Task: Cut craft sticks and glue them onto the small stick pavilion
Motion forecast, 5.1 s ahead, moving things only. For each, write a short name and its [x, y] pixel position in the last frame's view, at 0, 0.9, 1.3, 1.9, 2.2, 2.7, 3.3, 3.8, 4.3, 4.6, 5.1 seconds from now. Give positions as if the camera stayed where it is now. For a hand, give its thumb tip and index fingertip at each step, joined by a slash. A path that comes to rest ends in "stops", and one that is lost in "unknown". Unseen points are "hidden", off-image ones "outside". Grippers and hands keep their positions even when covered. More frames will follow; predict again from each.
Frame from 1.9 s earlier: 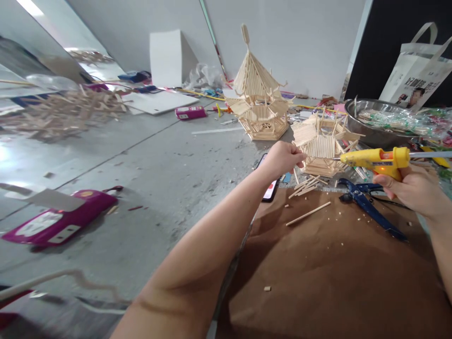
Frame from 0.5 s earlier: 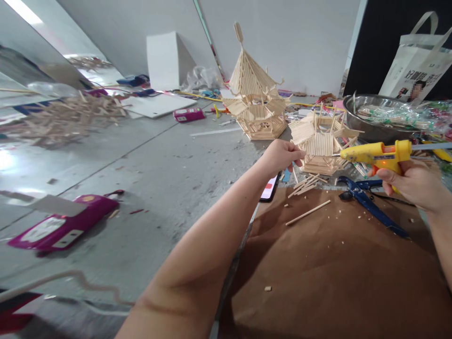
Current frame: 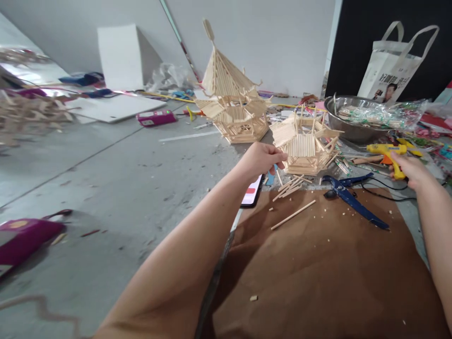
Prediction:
right hand: [388, 150]/[392, 160] [302, 122]/[297, 119] [296, 123]/[291, 125] [295, 124]/[292, 127] [294, 125]/[292, 127] [293, 129]/[290, 127] [286, 143]/[290, 125] stops

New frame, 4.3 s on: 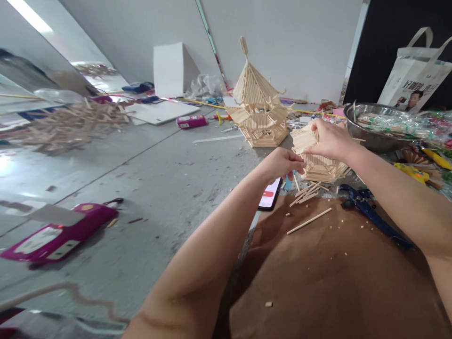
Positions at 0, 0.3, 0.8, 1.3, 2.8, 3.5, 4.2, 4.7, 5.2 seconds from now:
left hand: [304, 166]/[306, 169] [307, 166]/[306, 171] [305, 166]/[306, 172] [304, 166]/[305, 171] [308, 170]/[306, 175] [295, 157]/[297, 160] [306, 157]/[302, 164] [307, 158]/[300, 160] [307, 158]/[300, 160]
right hand: [306, 151]/[311, 132] [306, 151]/[311, 133] [305, 151]/[312, 132] [306, 150]/[311, 132] [306, 146]/[312, 132] [344, 149]/[343, 145] [336, 155]/[332, 148] stops

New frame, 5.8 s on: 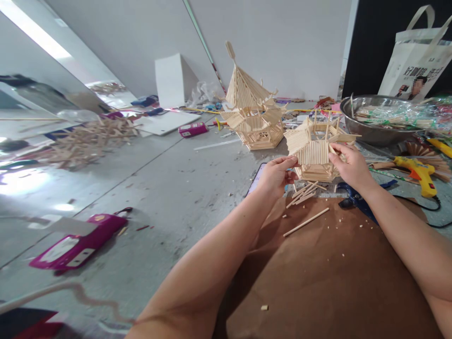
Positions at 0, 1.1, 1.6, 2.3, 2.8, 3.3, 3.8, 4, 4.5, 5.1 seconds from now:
left hand: [299, 158]/[294, 162] [296, 160]/[298, 166] [298, 162]/[303, 165] [297, 162]/[302, 165] [298, 162]/[302, 165] [292, 161]/[302, 170] [302, 195]/[303, 198] [297, 194]/[302, 196] [308, 195]/[307, 199] [316, 218]/[314, 222]
right hand: [331, 155]/[326, 146] [330, 154]/[327, 146] [331, 155]/[326, 146] [330, 154]/[327, 146] [331, 155]/[325, 146] [331, 155]/[326, 146] [340, 138]/[336, 132] [348, 169]/[343, 169] [362, 197]/[365, 197] [369, 207]/[376, 205]

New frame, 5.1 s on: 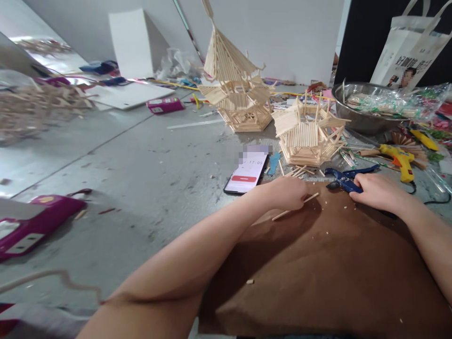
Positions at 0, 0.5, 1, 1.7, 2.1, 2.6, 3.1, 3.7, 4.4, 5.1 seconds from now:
blue cutting pliers: [349, 182] [346, 181] [346, 181] [346, 181] [346, 181] [345, 181] [346, 181] [354, 171] [354, 171] [359, 165]
long wooden craft stick: [296, 206] [268, 176] [274, 170] [281, 169] [281, 169] [281, 168] [278, 170] [319, 204] [330, 185] [317, 167]
left hand: [302, 201]/[300, 205] [282, 171]/[285, 164] [281, 164]/[283, 157] [287, 163]/[288, 158] [287, 162]/[289, 158] [290, 154]/[287, 160] [290, 155]/[284, 164] [336, 197]/[327, 209] [331, 186]/[321, 198] [323, 166]/[319, 178]
right hand: [353, 192]/[360, 191] [354, 191]/[357, 190] [353, 192]/[358, 191] [352, 192]/[358, 191] [352, 191]/[357, 190] [352, 192]/[356, 189] [353, 192]/[357, 190] [333, 191]/[330, 187] [337, 185]/[337, 182] [365, 176]/[370, 176]

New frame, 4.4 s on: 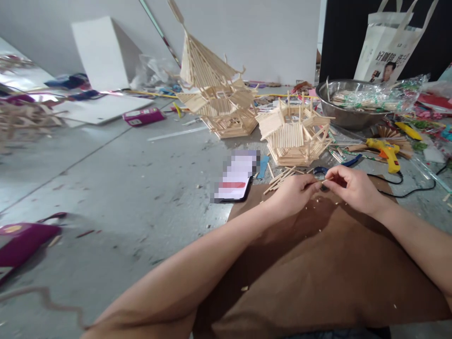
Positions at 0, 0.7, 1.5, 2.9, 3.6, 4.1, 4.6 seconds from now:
blue cutting pliers: [339, 168] [346, 161] [365, 138] [326, 175] stops
long wooden craft stick: [318, 183] [303, 167] [320, 187] [305, 172] stops
left hand: [319, 184]/[311, 197] [309, 165]/[306, 177] [329, 187]/[322, 199] [314, 168]/[309, 179] [314, 169]/[311, 178] [311, 171]/[312, 181] [308, 169]/[310, 178]
right hand: [325, 183]/[326, 180] [353, 171]/[358, 171] [362, 161]/[339, 154] [334, 190]/[325, 172] [333, 191]/[326, 173] [333, 191]/[330, 181] [331, 190]/[331, 186]

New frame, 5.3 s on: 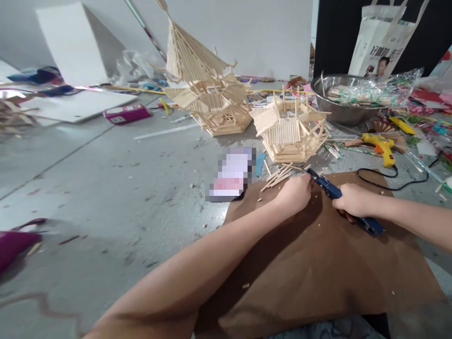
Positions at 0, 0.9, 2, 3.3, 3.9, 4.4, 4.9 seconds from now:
blue cutting pliers: [332, 190] [335, 179] [335, 184] stops
long wooden craft stick: [307, 172] hidden hidden hidden [287, 192] stops
short wooden stick piece: hidden hidden hidden [312, 165] [261, 139] [267, 146] [268, 146]
left hand: [307, 185]/[311, 190] [297, 181]/[297, 186] [302, 182]/[296, 184] [312, 172]/[311, 182] [261, 143]/[264, 156] [267, 145]/[266, 156] [268, 143]/[267, 156]
right hand: [336, 207]/[340, 212] [335, 193]/[343, 180] [341, 134]/[342, 137] [321, 167]/[319, 163] [321, 174]/[320, 177] [320, 177]/[319, 178] [319, 179]/[318, 180]

